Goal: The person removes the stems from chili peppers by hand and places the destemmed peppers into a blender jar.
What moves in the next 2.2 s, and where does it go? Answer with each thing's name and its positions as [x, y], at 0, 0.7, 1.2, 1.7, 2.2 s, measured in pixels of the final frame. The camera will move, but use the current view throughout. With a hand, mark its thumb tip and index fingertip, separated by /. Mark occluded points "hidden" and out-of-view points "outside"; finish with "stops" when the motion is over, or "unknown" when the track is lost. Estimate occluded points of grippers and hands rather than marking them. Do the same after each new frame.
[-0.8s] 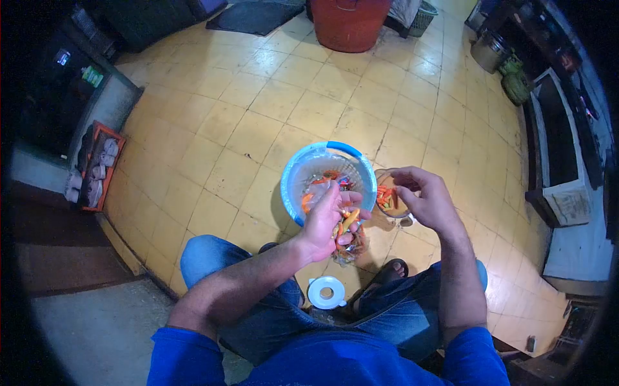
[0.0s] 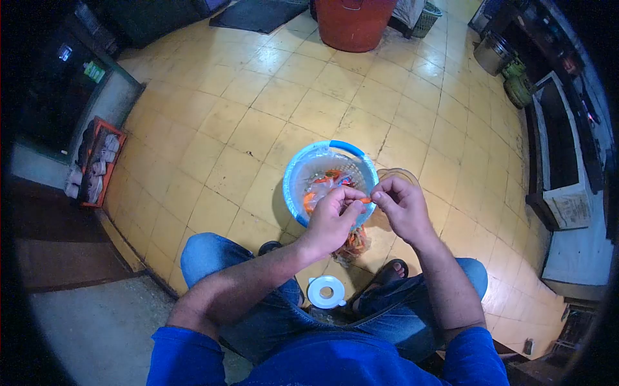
orange chili pepper: [365, 200] [357, 186] hidden hidden hidden
yellowish chili pepper: hidden hidden [352, 215] [360, 193] [354, 190]
left hand: [361, 204]/[365, 199] [352, 187]/[358, 190] [332, 172]/[357, 177] [360, 195]/[361, 195] [356, 192]/[358, 189]
right hand: [374, 194]/[376, 193] [373, 181]/[372, 181] [404, 183]/[402, 176] [380, 190]/[383, 187] [375, 187]/[374, 187]

